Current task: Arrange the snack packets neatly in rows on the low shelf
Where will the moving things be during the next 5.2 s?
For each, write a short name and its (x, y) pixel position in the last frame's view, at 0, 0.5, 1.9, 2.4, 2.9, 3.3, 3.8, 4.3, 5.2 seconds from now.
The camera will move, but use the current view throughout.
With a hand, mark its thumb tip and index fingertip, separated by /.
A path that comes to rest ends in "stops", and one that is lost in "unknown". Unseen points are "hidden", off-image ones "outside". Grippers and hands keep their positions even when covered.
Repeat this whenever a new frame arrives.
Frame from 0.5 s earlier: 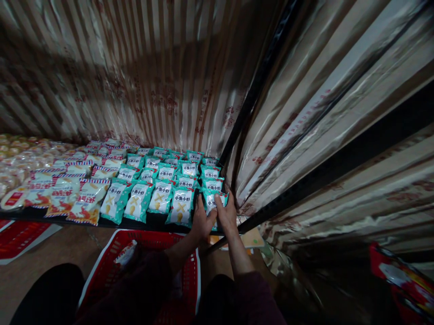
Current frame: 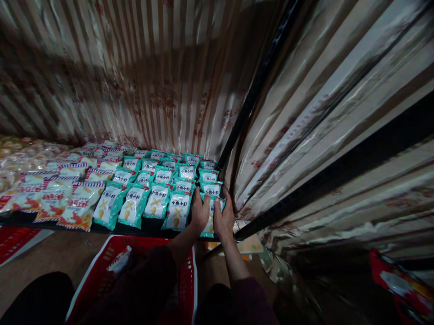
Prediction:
teal and white snack packet: (211, 215) (211, 215) (207, 215) (213, 213) (215, 214) (215, 213) (215, 214) (217, 214) (220, 214)
right hand: (218, 199)/(225, 191) (220, 199)/(226, 192) (223, 205)/(226, 197) (219, 209)/(228, 200) (226, 210)/(232, 200) (225, 210)/(227, 199) (215, 227)/(214, 211) (222, 226)/(220, 212) (216, 228)/(225, 214)

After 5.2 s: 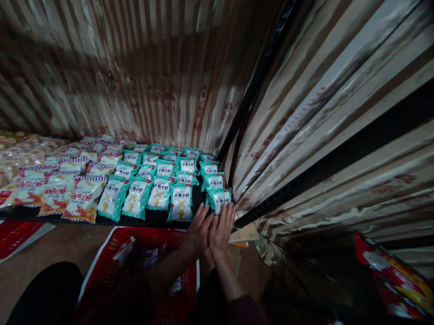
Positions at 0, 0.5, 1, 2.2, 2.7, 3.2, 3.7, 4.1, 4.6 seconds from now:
teal and white snack packet: (181, 202) (182, 200) (190, 199) (192, 204) (192, 204) (192, 203) stops
teal and white snack packet: (184, 181) (184, 181) (184, 181) (189, 179) (191, 180) stops
left hand: (208, 229)/(214, 217) (182, 214)/(181, 199) (189, 209)/(181, 194) (192, 182)/(181, 174) (192, 179)/(183, 173) (188, 174)/(183, 169) (185, 169)/(183, 163) (187, 166)/(185, 163) (183, 166)/(182, 164)
right hand: (217, 217)/(226, 204) (192, 197)/(197, 186) (197, 193)/(205, 184) (197, 181)/(204, 173) stops

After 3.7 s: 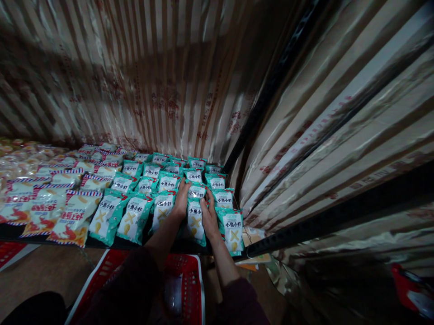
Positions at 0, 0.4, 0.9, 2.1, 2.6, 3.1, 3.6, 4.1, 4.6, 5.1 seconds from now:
teal and white snack packet: (195, 222) (194, 222) (195, 220) (192, 212) (199, 211) (199, 214) (197, 216) (199, 221) stops
teal and white snack packet: (162, 211) (162, 211) (162, 211) (162, 211) (162, 211) (159, 226) (158, 224) (156, 221) (156, 213) (157, 211)
left hand: (189, 183)/(186, 176) (191, 180)/(188, 175) (187, 179)/(185, 177) (193, 209)/(184, 196) (183, 205)/(187, 197) (181, 225)/(185, 211) (157, 252)/(164, 235) (158, 247)/(160, 230) (161, 237)/(156, 220) (160, 223)/(157, 207)
right hand: (204, 199)/(208, 189) (204, 200)/(209, 190) (204, 199)/(209, 191) (199, 201)/(199, 187) (199, 220)/(196, 206) (198, 220)/(193, 207) (195, 227)/(187, 214) (168, 231)/(167, 213) (172, 218)/(175, 203) (170, 211)/(178, 196)

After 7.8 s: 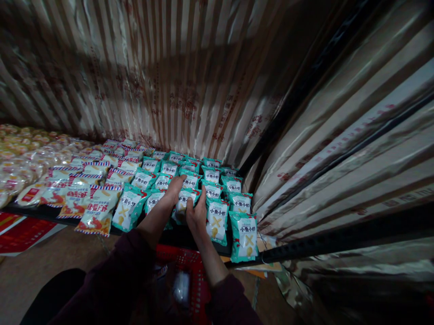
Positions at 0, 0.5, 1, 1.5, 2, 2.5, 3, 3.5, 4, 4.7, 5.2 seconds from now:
teal and white snack packet: (153, 207) (153, 207) (153, 207) (153, 207) (153, 207) (149, 211) (146, 208) (142, 201) (145, 198) (145, 199) (148, 201)
left hand: (186, 175)/(186, 178) (188, 178)/(188, 178) (188, 178)/(188, 177) (185, 183)/(182, 176) (179, 211)/(182, 199) (163, 231)/(163, 213) (161, 228)/(160, 212) (162, 221)/(162, 204) (166, 211)/(167, 197) (162, 204)/(166, 190) (160, 204)/(163, 189)
right hand: (191, 199)/(203, 186) (191, 198)/(202, 186) (192, 197)/(203, 186) (193, 199)/(202, 189) (192, 201)/(200, 190) (186, 208)/(196, 192) (168, 201)/(170, 185) (162, 187)/(162, 175) (170, 180)/(168, 173) (170, 189)/(167, 180) (160, 208)/(168, 196)

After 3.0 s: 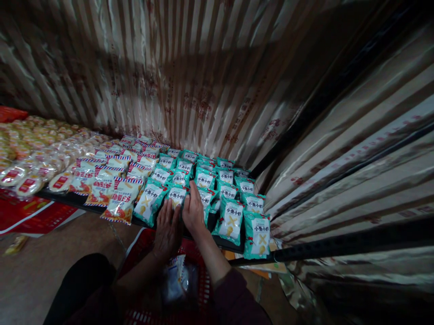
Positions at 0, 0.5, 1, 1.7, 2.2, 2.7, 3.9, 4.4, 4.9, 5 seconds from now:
teal and white snack packet: (175, 201) (171, 195) (171, 193) (171, 193) (174, 195) (173, 194) (174, 197) (169, 195) (166, 199) (166, 199)
left hand: (179, 222)/(180, 206) (181, 215)/(182, 200) (184, 207)/(186, 193) (181, 199)/(184, 186) (179, 199)/(182, 186) (176, 174)/(178, 166) (183, 179)/(185, 168) (161, 210)/(167, 197) (149, 205)/(149, 191) (148, 205)/(147, 190)
right hand: (188, 197)/(189, 182) (180, 183)/(180, 172) (187, 177)/(185, 171) (189, 186)/(186, 177) (180, 203)/(186, 192) (182, 195)/(188, 186) (181, 188)/(191, 179) (182, 188)/(188, 178) (154, 203)/(160, 189) (153, 203)/(161, 189)

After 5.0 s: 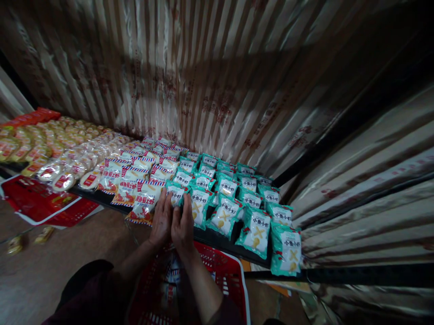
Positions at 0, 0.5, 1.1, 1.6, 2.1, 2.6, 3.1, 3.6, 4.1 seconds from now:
left hand: (172, 210)/(171, 194) (172, 205)/(167, 190) (175, 195)/(169, 181) (177, 198)/(170, 183) (177, 196)/(170, 180) (177, 197)/(172, 182) (178, 197)/(175, 183) (183, 203)/(180, 188) (184, 203)/(181, 187)
right hand: (179, 208)/(185, 195) (178, 202)/(189, 191) (181, 195)/(191, 188) (182, 196)/(192, 189) (181, 193)/(191, 186) (182, 195)/(191, 188) (186, 214)/(192, 198) (194, 220)/(197, 203) (197, 221)/(198, 204)

